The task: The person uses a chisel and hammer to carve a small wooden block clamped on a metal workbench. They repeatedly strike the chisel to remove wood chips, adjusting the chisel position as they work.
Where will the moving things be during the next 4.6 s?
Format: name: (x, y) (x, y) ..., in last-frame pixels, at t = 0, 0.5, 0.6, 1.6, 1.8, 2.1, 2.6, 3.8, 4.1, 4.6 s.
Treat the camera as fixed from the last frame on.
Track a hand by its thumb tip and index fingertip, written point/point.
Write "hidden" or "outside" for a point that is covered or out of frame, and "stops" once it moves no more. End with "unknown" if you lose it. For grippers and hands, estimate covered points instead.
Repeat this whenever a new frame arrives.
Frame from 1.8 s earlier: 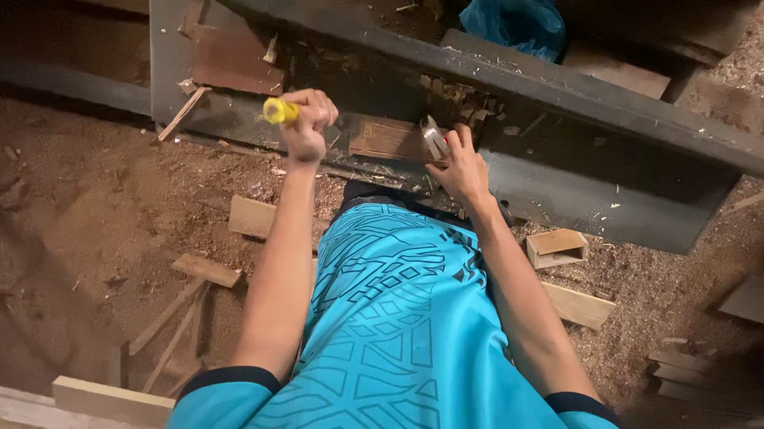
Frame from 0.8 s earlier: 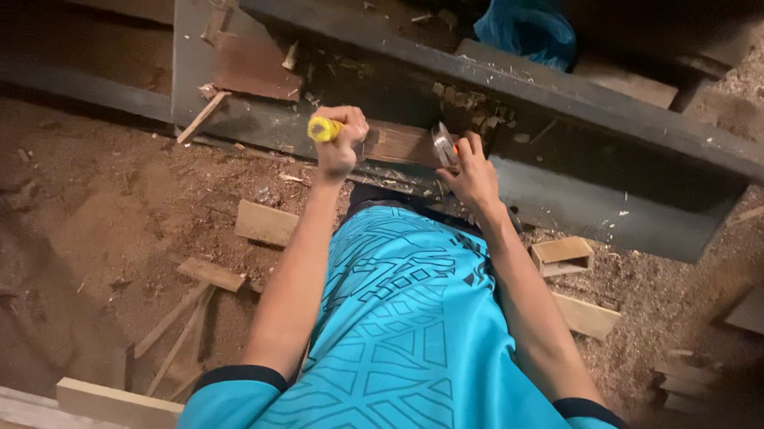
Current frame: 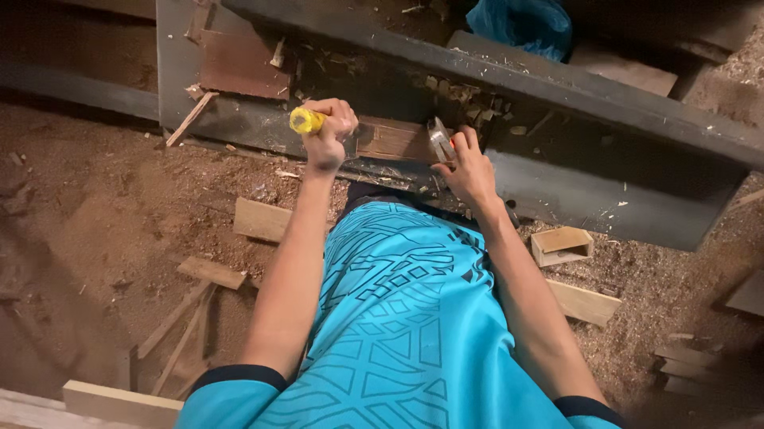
yellow-handled chisel: (321, 124) (337, 130) (353, 145) (335, 99) (330, 93) (332, 108) (341, 113) (340, 118) (344, 116) (418, 134)
claw hammer with orange and black handle: (451, 149) (451, 147) (452, 150) (450, 145) (450, 145) (448, 144) (448, 144) (458, 148) (459, 139) (507, 135)
left hand: (342, 122)/(337, 134) (366, 128)/(351, 139) (376, 135)/(364, 149) (351, 91)/(349, 79) (349, 89)/(339, 81) (355, 88)/(349, 113) (363, 106)/(355, 124) (362, 108)/(352, 126) (366, 111)/(358, 127) (442, 127)/(425, 137)
right hand: (434, 167)/(453, 143) (435, 166)/(455, 140) (436, 166)/(455, 140) (433, 164)/(454, 139) (433, 163)/(454, 139) (433, 164)/(453, 138) (432, 163)/(453, 140) (457, 148)/(451, 133) (452, 143)/(452, 121) (497, 137)/(491, 130)

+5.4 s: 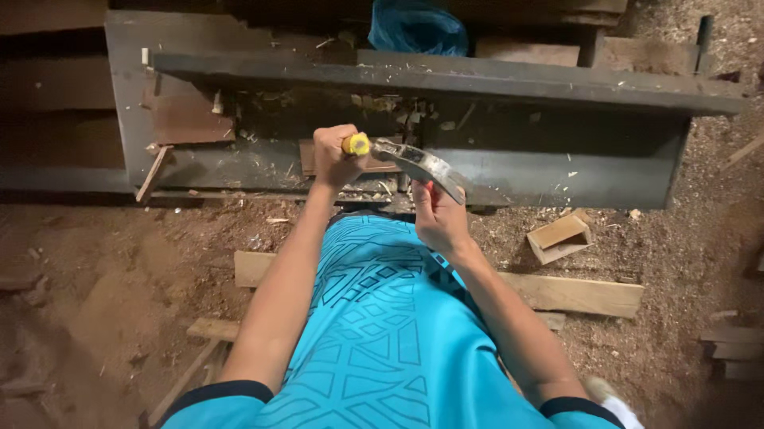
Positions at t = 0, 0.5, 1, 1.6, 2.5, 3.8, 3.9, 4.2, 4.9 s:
yellow-handled chisel: (349, 147) (348, 150) (351, 153) (356, 151) (352, 150) (272, 151) (273, 151) (282, 150) (351, 149)
claw hammer with orange and black handle: (429, 182) (439, 182) (437, 185) (482, 178) (450, 158) (392, 153) (393, 155) (391, 152) (437, 172)
small reddish-brown carved wooden block: (351, 158) (351, 158) (351, 158) (351, 158) (351, 158) (351, 158) (352, 159) (353, 158) (327, 152)
left hand: (367, 143)/(355, 150) (370, 141)/(355, 149) (370, 151)/(353, 156) (371, 149)/(359, 146) (371, 145)/(359, 152) (288, 137)/(288, 155) (289, 138)/(289, 155) (298, 142)/(300, 156) (368, 146)/(354, 152)
right hand: (413, 185)/(407, 190) (429, 185)/(422, 193) (422, 187)/(422, 205) (464, 167)/(442, 170) (433, 157)/(431, 177) (375, 178)/(391, 143) (375, 178)/(390, 142) (376, 177)/(389, 143) (431, 180)/(432, 188)

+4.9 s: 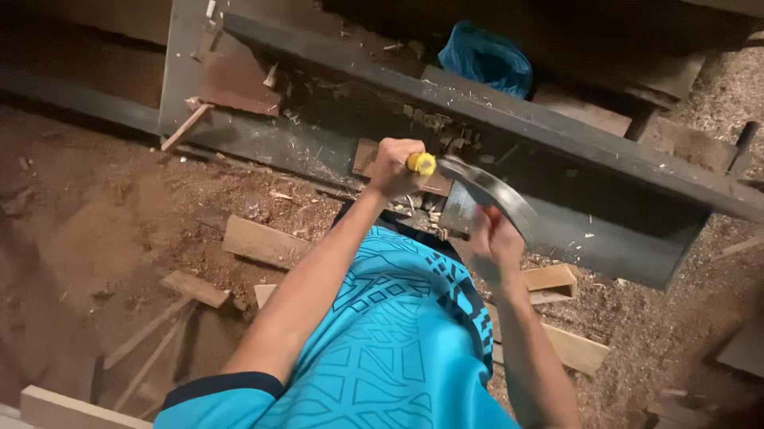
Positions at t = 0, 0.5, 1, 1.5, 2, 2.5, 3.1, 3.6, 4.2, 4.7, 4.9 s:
yellow-handled chisel: (413, 163) (416, 165) (420, 170) (417, 167) (418, 159) (417, 159) (376, 165) (284, 142) (275, 135) (288, 135) (295, 132)
claw hammer with orange and black handle: (488, 207) (485, 215) (478, 216) (470, 206) (467, 205) (489, 205) (522, 176) (412, 172) (425, 173) stops
small reddish-brown carved wooden block: (402, 167) (402, 167) (402, 167) (402, 167) (402, 167) (402, 167) (402, 167) (369, 155) (378, 162) (378, 167) (381, 168)
left hand: (430, 165)/(415, 167) (434, 172)/(420, 163) (443, 186)/(422, 170) (438, 176)/(414, 167) (429, 170)/(416, 161) (426, 164)/(413, 161) (400, 149)/(388, 166) (301, 131)/(299, 149) (289, 128)/(286, 131) (303, 125)/(300, 133) (309, 123)/(307, 134)
right hand: (481, 214)/(478, 222) (485, 221)/(470, 227) (476, 223)/(468, 236) (464, 217)/(461, 232) (467, 224)/(462, 230) (472, 221)/(472, 224) (505, 176)/(497, 189) (395, 189)/(417, 156) (412, 193)/(422, 160) stops

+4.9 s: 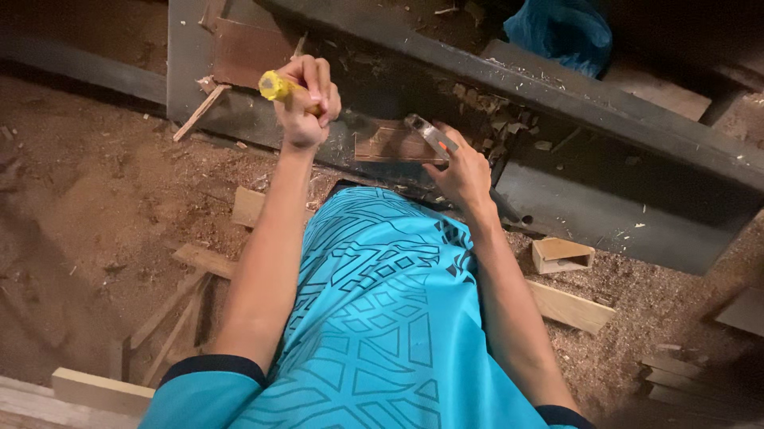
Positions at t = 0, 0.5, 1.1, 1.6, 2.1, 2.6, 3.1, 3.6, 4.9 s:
yellow-handled chisel: (297, 97) (359, 98) (456, 170) (449, 176) (444, 177) (446, 169) (448, 176) (453, 181) (442, 137)
claw hammer with orange and black handle: (439, 144) (444, 145) (453, 138) (456, 130) (454, 136) (453, 136) (449, 137) (449, 130) (531, 180)
left hand: (315, 86)/(312, 99) (385, 94)/(367, 107) (476, 184)/(484, 170) (488, 182)/(483, 180) (479, 177)/(472, 177) (475, 175)/(473, 162) (478, 172)/(468, 173) (485, 180)/(470, 182) (463, 136)/(445, 141)
right hand: (426, 168)/(436, 129) (427, 162)/(439, 123) (454, 153)/(451, 133) (459, 130)/(456, 134) (452, 145)/(450, 129) (448, 153)/(450, 136) (446, 147)/(446, 130) (449, 144)/(447, 126) (515, 173)/(511, 174)

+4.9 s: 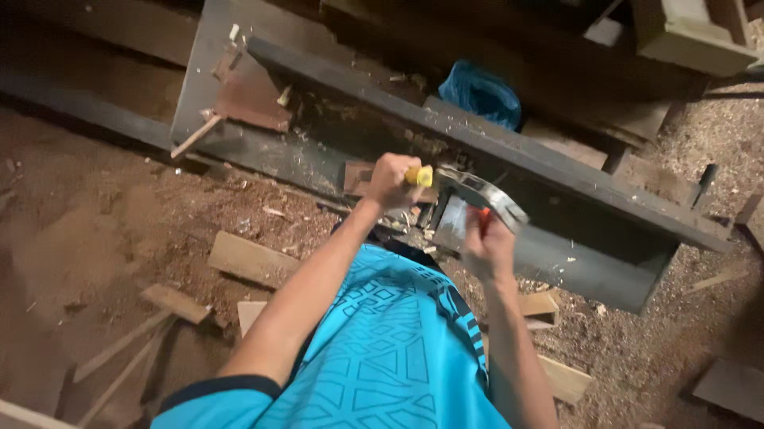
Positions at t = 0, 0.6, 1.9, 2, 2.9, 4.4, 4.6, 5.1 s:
yellow-handled chisel: (411, 175) (411, 165) (403, 174) (403, 176) (401, 171) (392, 172) stops
claw hammer with orange and black handle: (483, 211) (521, 216) (460, 202) (459, 202) (486, 221) (465, 211) (445, 202) (460, 211)
left hand: (428, 176)/(413, 178) (423, 174)/(412, 170) (423, 175)/(406, 175) (424, 181)/(409, 178) (410, 178)/(400, 173) (409, 171)/(397, 171) (407, 171)/(396, 169) (401, 168)/(390, 167)
right hand: (470, 204)/(468, 207) (498, 212)/(487, 221) (449, 202)/(447, 207) (448, 201)/(446, 210) (472, 216)/(463, 224) (458, 213)/(457, 218) (449, 214)/(445, 220) (451, 211)/(443, 220)

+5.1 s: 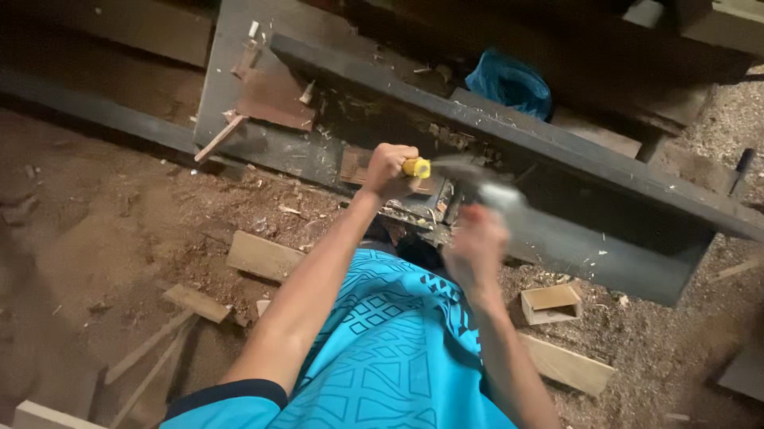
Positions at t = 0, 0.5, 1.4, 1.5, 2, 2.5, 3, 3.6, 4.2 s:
yellow-handled chisel: (407, 167) (401, 167) (396, 147) (386, 160) (384, 181) (316, 175) (330, 171) (325, 178) (332, 186)
claw hammer with orange and black handle: (480, 207) (508, 218) (446, 194) (480, 206) (447, 156) (417, 184) (438, 196) (433, 195) (430, 197)
small reddish-brown carved wooden block: (383, 170) (383, 170) (383, 170) (383, 170) (383, 170) (363, 177) (400, 185) stops
left hand: (415, 164)/(404, 165) (412, 169)/(401, 166) (404, 151)/(394, 152) (404, 155)/(389, 153) (402, 182)/(387, 182) (330, 157)/(322, 172) (356, 163)/(344, 176) (345, 176)/(336, 184) (355, 183)/(346, 190)
right hand: (470, 208)/(462, 218) (474, 211)/(468, 224) (447, 206)/(442, 209) (475, 198)/(459, 203) (421, 165)/(439, 145) (405, 202)/(409, 176) (434, 210)/(439, 187) (426, 211)/(434, 190) (423, 214)/(433, 189)

